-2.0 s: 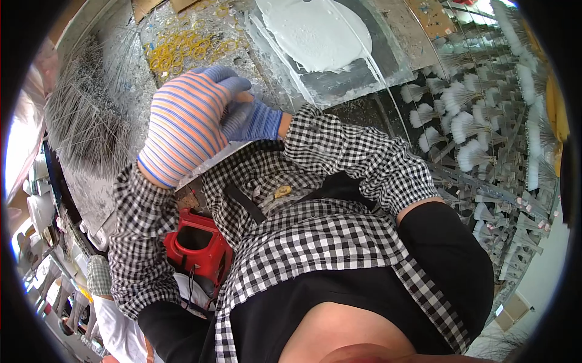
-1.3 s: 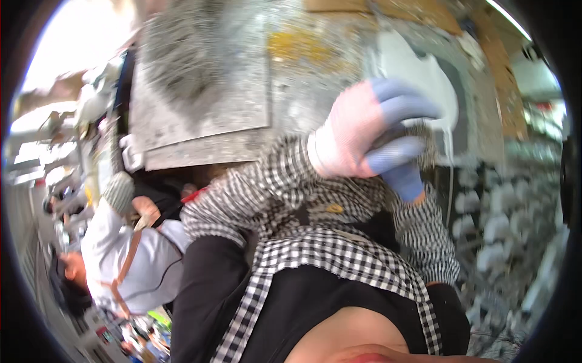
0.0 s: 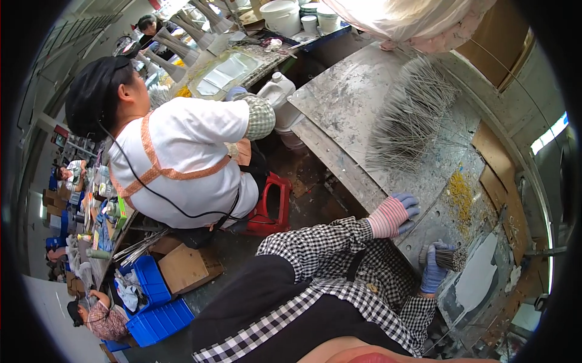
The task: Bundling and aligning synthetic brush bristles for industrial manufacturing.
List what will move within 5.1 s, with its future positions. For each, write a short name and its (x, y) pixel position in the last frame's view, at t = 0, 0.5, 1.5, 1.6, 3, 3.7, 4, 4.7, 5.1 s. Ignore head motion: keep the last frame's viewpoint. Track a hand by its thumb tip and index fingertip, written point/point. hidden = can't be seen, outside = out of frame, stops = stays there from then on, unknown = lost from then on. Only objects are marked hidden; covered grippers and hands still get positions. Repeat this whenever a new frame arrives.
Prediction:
gray bristle bundle: (446, 259) (444, 263) (403, 304) (406, 305) (448, 254) stops
thin spreading rod: (468, 323) (468, 323) (468, 323) (468, 323) (459, 308) (457, 307) (451, 296) (445, 284) (449, 291)
left hand: (411, 225)/(418, 210) (410, 227)/(418, 213) (409, 325)/(430, 329) (412, 325)/(431, 328) (451, 254)/(459, 249) stops
right hand: (431, 249)/(437, 243) (430, 251)/(435, 249) (389, 302)/(398, 283) (392, 304)/(401, 282) (429, 337)/(425, 336) (424, 338)/(421, 335) (421, 333)/(417, 330) (416, 327)/(412, 323) (421, 330)/(417, 326)

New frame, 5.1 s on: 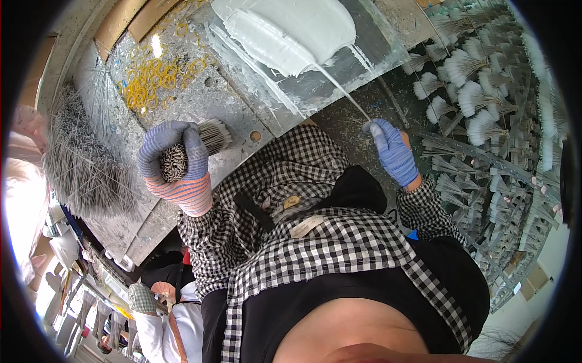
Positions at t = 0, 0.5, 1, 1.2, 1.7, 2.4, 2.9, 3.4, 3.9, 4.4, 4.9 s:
gray bristle bundle: (191, 152) (191, 150) (186, 149) (199, 133) (255, 105) (285, 58) (299, 39) (295, 48) stops
thin spreading rod: (320, 68) (355, 53) (347, 56) stops
left hand: (194, 130)/(173, 135) (192, 130)/(172, 134) (200, 123)/(181, 122) (206, 115)/(190, 115) (226, 120)/(222, 104) (314, 51)/(321, 14) (288, 5)/outside outside outside (328, 23)/(321, 11) (330, 17)/(322, 10)
right hand: (376, 126)/(369, 126) (395, 112)/(387, 113) (302, 132)/(304, 75) (213, 153)/(196, 117) (226, 139)/(211, 106) (280, 64)/(267, 36) (304, 47)/(293, 24) (293, 42)/(288, 16) (298, 48)/(284, 24) (300, 47)/(289, 22) (302, 49)/(293, 24)

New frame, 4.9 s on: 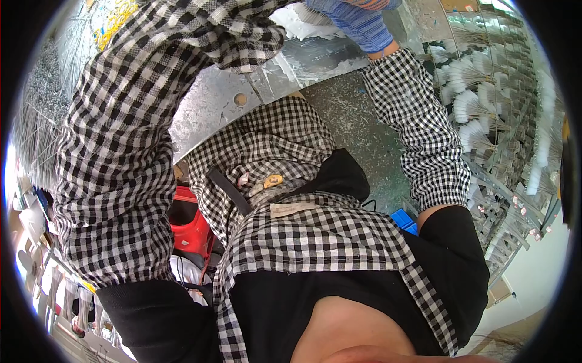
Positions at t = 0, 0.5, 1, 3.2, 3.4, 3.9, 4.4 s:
gray bristle bundle: (314, 11) (315, 10) (314, 12) (175, 88) (186, 87) (172, 89) (140, 161)
left hand: outside outside outside (169, 109)/(167, 91) (184, 99)/(183, 81) (187, 104)/(183, 94) (161, 155)/(157, 141)
right hand: (311, 16)/outside (314, 16)/outside (315, 17)/outside (253, 171)/(250, 160) (253, 167)/(251, 158) (245, 145)/(242, 133) (143, 45)/(141, 39)

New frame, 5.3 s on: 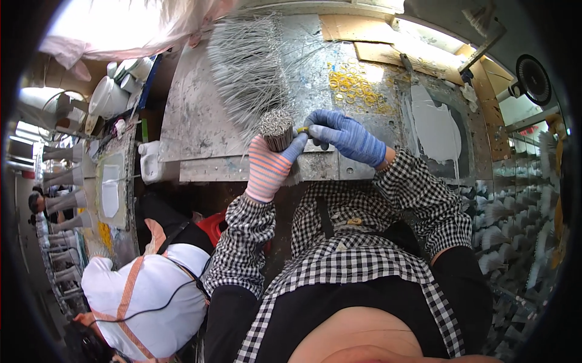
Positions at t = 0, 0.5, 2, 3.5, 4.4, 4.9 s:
gray bristle bundle: (281, 139) (288, 182) (312, 164) (292, 199) (423, 74) (410, 70)
yellow rubber band: (303, 130) (320, 162) hidden (270, 202) hidden hidden
left hand: (300, 138)/(297, 133) (310, 171)/(303, 164) (331, 173)/(318, 149) (274, 198)/(292, 185) (439, 81)/(437, 68) (428, 91)/(431, 82)
right hand: (313, 129)/(307, 131) (325, 169)/(304, 159) (311, 191)/(297, 146) (361, 154)/(364, 156) (422, 70)/(430, 59) (408, 63)/(406, 44)

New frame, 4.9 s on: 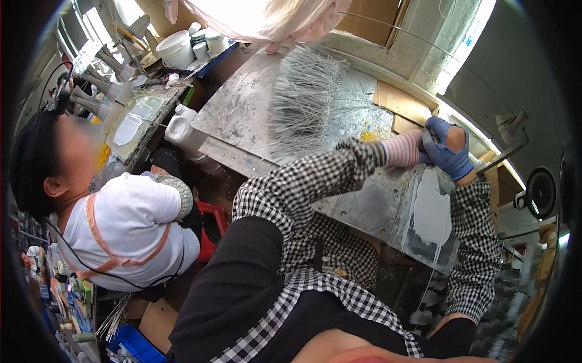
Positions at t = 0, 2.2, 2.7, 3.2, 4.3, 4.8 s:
gray bristle bundle: (424, 142) (330, 19) (324, 32) (328, 26) (463, 85) (472, 101)
yellow rubber band: hidden (331, 17) (324, 19) (328, 18) (469, 81) (482, 88)
left hand: (432, 164)/(437, 158) (334, 29)/(322, 6) (334, 28)/(326, 12) (337, 31)/(331, 9) (468, 87)/(469, 70) (422, 126)/(422, 111)
right hand: (424, 134)/(427, 120) (385, 35)/(385, 34) (382, 35)/(381, 36) (381, 33)/(380, 33) (506, 128)/(515, 128) (431, 133)/(430, 124)

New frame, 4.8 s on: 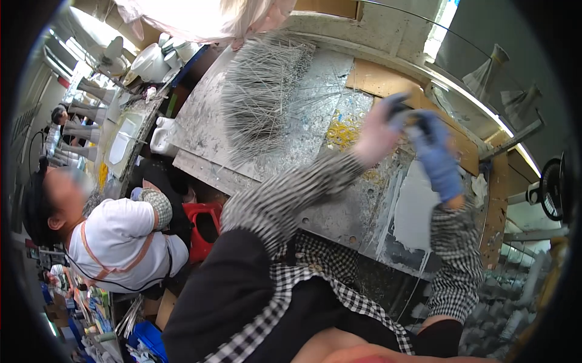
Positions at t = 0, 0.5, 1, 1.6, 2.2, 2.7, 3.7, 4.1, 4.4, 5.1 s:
left hand: (408, 116)/(407, 94) (250, 203)/(244, 190) (277, 223)/(276, 212) (283, 183)/(283, 170) (279, 180)/(280, 169) stops
right hand: (412, 131)/(413, 116) (256, 190)/(258, 172) (282, 215)/(283, 200) (311, 202)/(314, 199) stops

